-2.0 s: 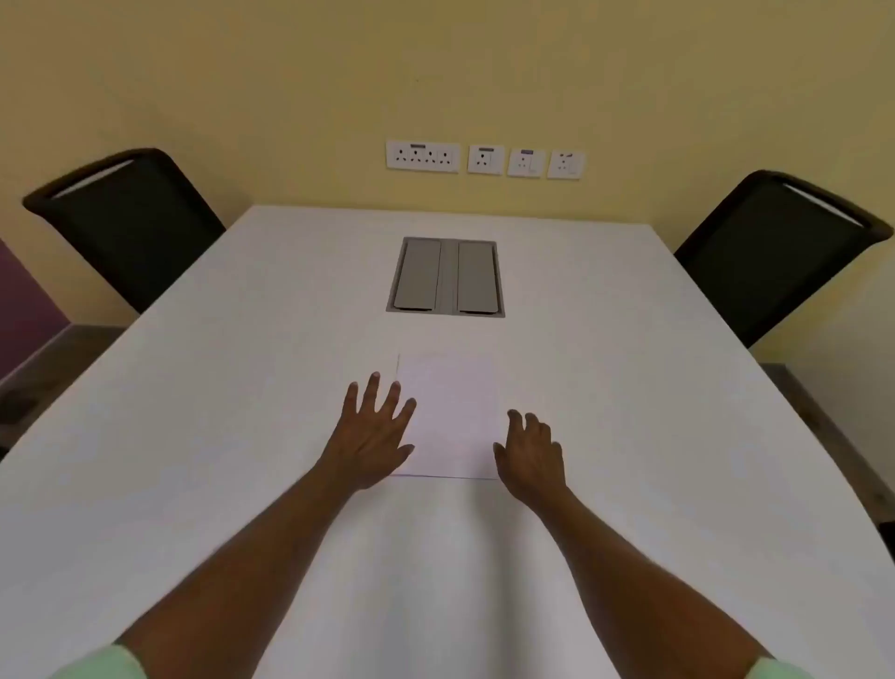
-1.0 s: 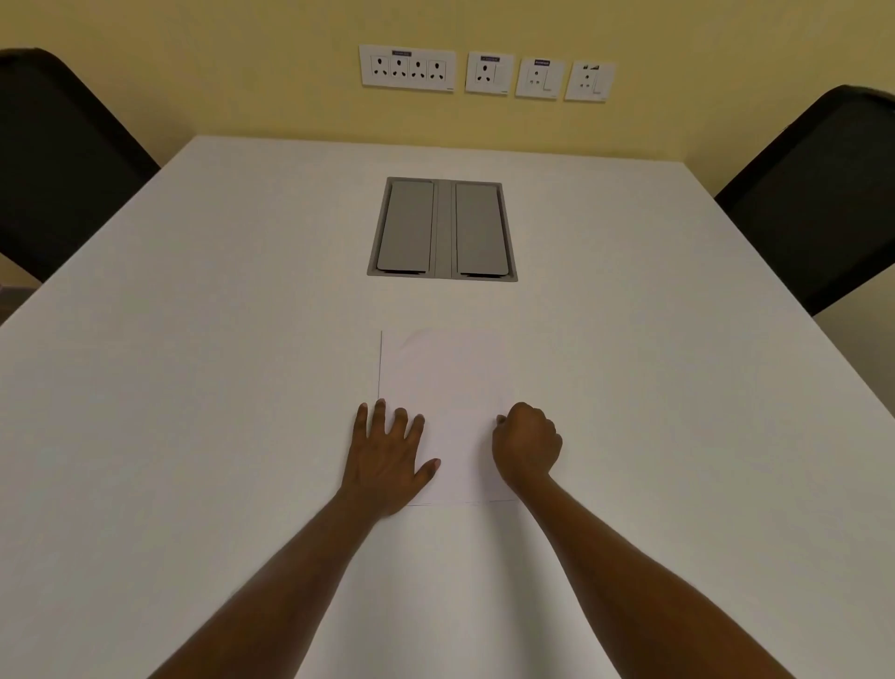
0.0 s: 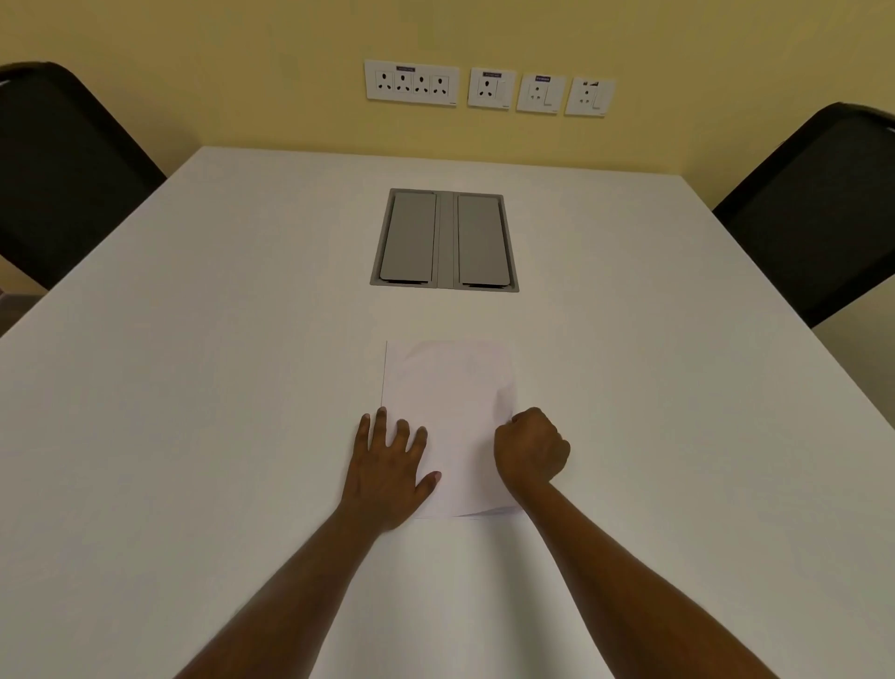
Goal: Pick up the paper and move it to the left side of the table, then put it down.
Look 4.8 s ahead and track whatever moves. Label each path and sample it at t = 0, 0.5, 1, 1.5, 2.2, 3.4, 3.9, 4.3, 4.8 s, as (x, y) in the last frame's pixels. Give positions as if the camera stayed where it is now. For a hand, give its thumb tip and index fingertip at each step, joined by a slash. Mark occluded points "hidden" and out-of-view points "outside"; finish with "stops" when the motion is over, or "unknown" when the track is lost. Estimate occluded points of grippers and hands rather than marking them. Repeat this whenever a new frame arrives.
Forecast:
white paper sheet: (449, 426) (446, 424) (444, 402) (403, 401) hidden hidden hidden hidden outside
left hand: (434, 472)/(414, 435) (432, 476)/(413, 442) (378, 393)/(342, 391) (305, 390)/(308, 414) unknown
right hand: (519, 430)/(512, 432) (504, 423)/(508, 427) (512, 411)/(509, 408) (492, 424)/(495, 428) unknown

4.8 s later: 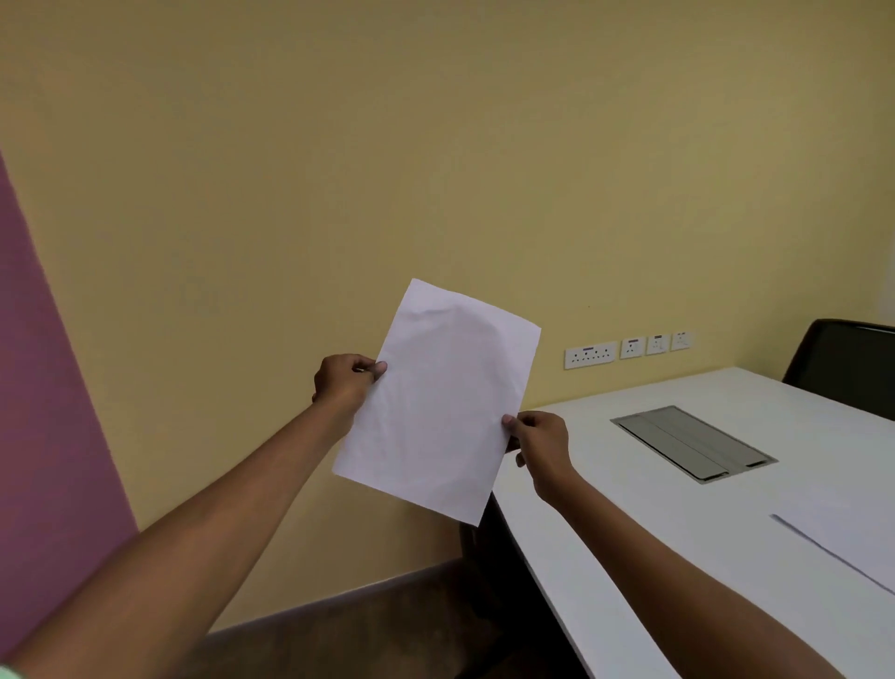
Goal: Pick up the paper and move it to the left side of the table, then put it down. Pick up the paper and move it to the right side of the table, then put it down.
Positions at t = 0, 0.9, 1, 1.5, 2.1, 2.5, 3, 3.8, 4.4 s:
white paper sheet: (442, 399) (478, 360) (491, 362) (533, 407) (553, 457) (551, 468) stops
left hand: (386, 364)/(381, 370) (470, 331)/(464, 332) (483, 336)/(477, 337) (523, 387)/(524, 388) (543, 442)/(541, 443) (543, 452)/(538, 450) (543, 456)/(538, 455) (547, 445)/(547, 444) (607, 445)/(618, 442)
right hand: (507, 422)/(507, 443) (518, 385)/(513, 391) (528, 387)/(524, 393) (560, 427)/(555, 430) (574, 475)/(568, 473) (573, 481)/(568, 486) (574, 481)/(574, 487) (576, 465)/(580, 475) (594, 443)/(624, 462)

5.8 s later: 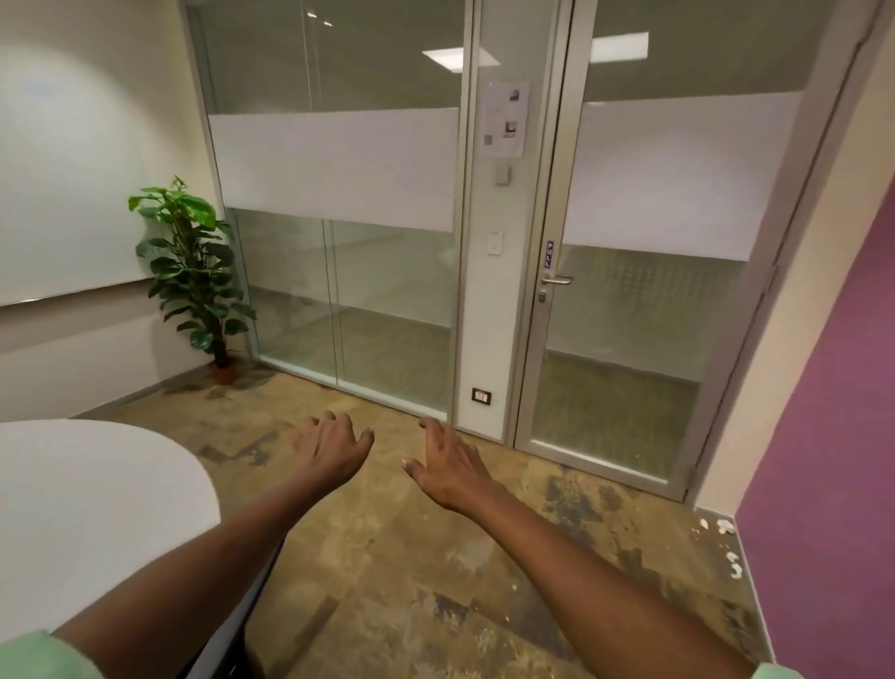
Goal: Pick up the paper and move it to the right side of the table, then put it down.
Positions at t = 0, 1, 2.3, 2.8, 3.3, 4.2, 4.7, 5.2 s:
left hand: (371, 427)/(346, 434) (314, 325)/(295, 332) outside outside outside outside stops
right hand: (403, 457)/(421, 420) (341, 314)/(340, 300) outside outside outside outside outside outside

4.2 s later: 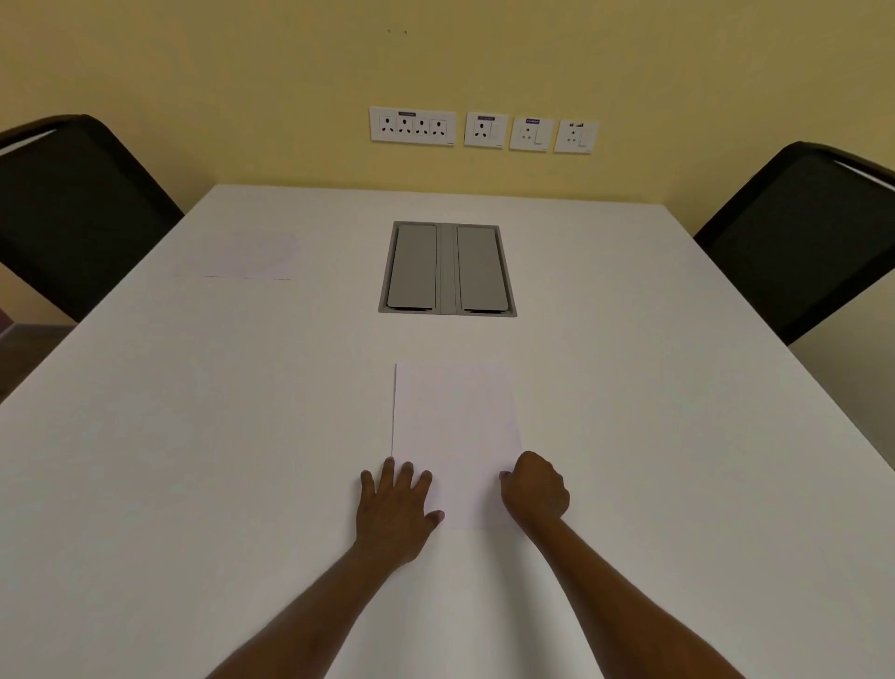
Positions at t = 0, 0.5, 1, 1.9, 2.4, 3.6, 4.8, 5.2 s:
white paper sheet: (454, 441) (455, 442) (458, 443) (401, 435) (349, 523) (155, 558) (132, 602) (132, 605)
left hand: (438, 505)/(424, 466) (439, 506)/(424, 467) (439, 507)/(424, 467) (322, 434)/(323, 446) (204, 520)/(192, 531) (87, 486)/(96, 484) (92, 519)/(94, 512) (89, 527)/(88, 516)
right hand: (511, 472)/(519, 477) (517, 461)/(524, 470) (516, 455)/(520, 456) (462, 491)/(457, 496) (434, 653)/outside (117, 675)/outside outside outside

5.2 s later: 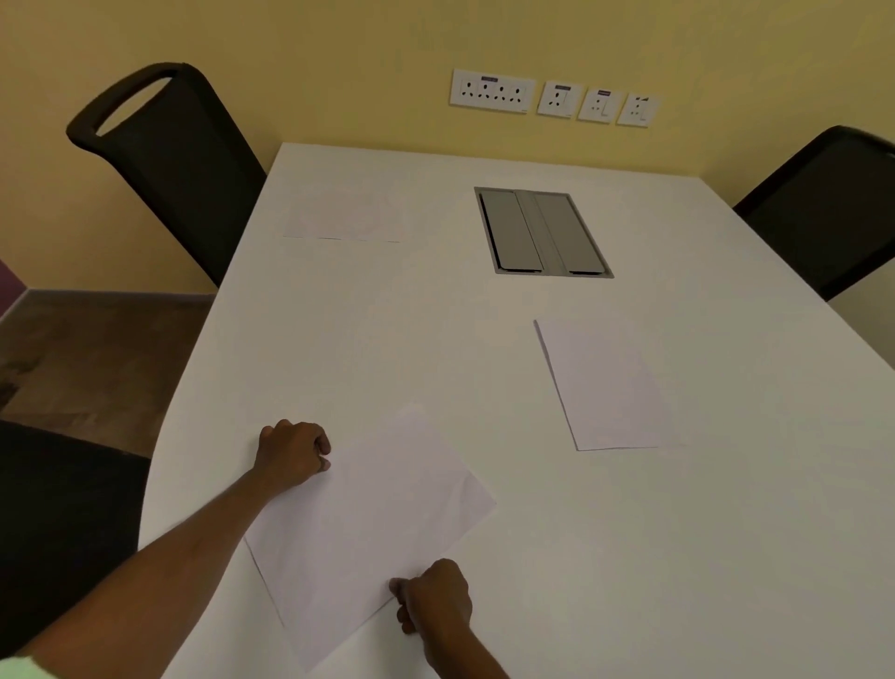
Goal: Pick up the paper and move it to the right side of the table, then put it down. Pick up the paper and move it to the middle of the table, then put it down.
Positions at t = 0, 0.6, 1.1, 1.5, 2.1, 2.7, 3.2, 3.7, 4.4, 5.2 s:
white paper sheet: (364, 526) (365, 496) stops
white paper sheet: (604, 384) (604, 384) (604, 384) (604, 384) (604, 384) (604, 384) (602, 384) (645, 373) (824, 447) (816, 497)
left hand: (326, 462)/(324, 453) (424, 449)/(398, 425) (683, 519)/(631, 484) (694, 462)/(650, 437) (623, 420)/(599, 400) (620, 423)/(593, 400) (621, 424)/(593, 402) (603, 362)/(586, 372) (824, 474)/(820, 482) (846, 515)/(844, 526)
right hand: (391, 585)/(413, 589) (511, 601)/(529, 573) (819, 608)/(804, 576) (796, 473)/(785, 455) (700, 411)/(697, 411) (665, 398)/(666, 403) (654, 389)/(668, 393) (738, 381)/(748, 391) (893, 405)/(889, 405) (891, 460)/(887, 458)

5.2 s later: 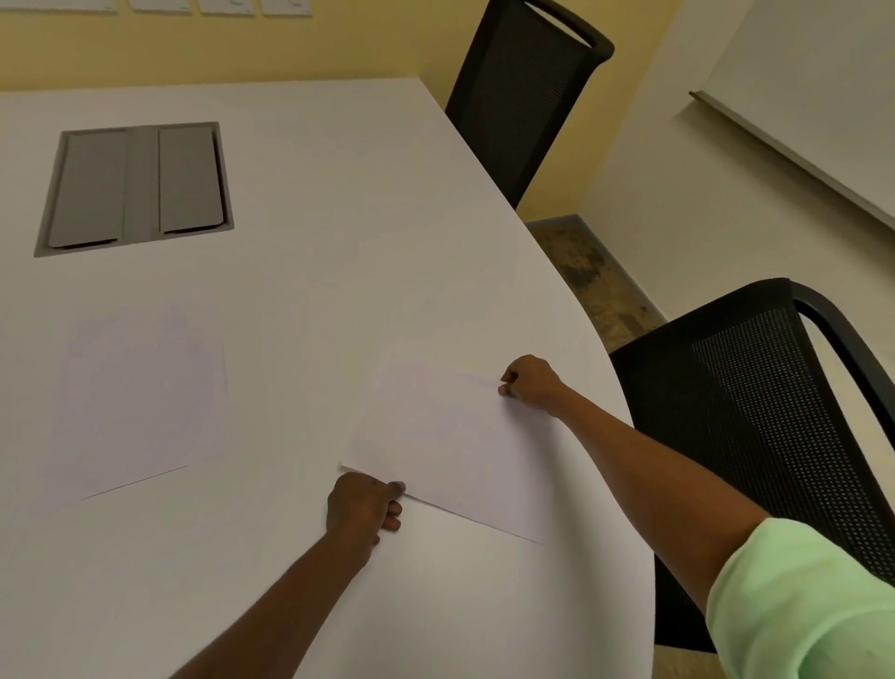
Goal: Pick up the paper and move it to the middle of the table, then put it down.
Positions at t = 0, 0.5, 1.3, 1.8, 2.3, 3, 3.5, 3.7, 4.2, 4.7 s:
white paper sheet: (140, 399) (140, 399) (140, 399) (140, 399) (140, 399) (154, 400) (209, 407) (439, 550) hidden hidden
left hand: (403, 485)/(396, 501) (404, 494)/(399, 505) (391, 493)/(374, 510) (151, 430)/(160, 464) (63, 411)/(35, 413) (70, 402)/(62, 408) (57, 371)/(23, 376) (210, 465)/(129, 500) unknown
right hand: (504, 389)/(507, 386) (505, 386)/(507, 380) (492, 386)/(509, 375) (372, 372)/(390, 366) (226, 361)/(253, 356) (203, 376)/(202, 386) (322, 426)/(361, 435) (623, 599)/(630, 599) unknown

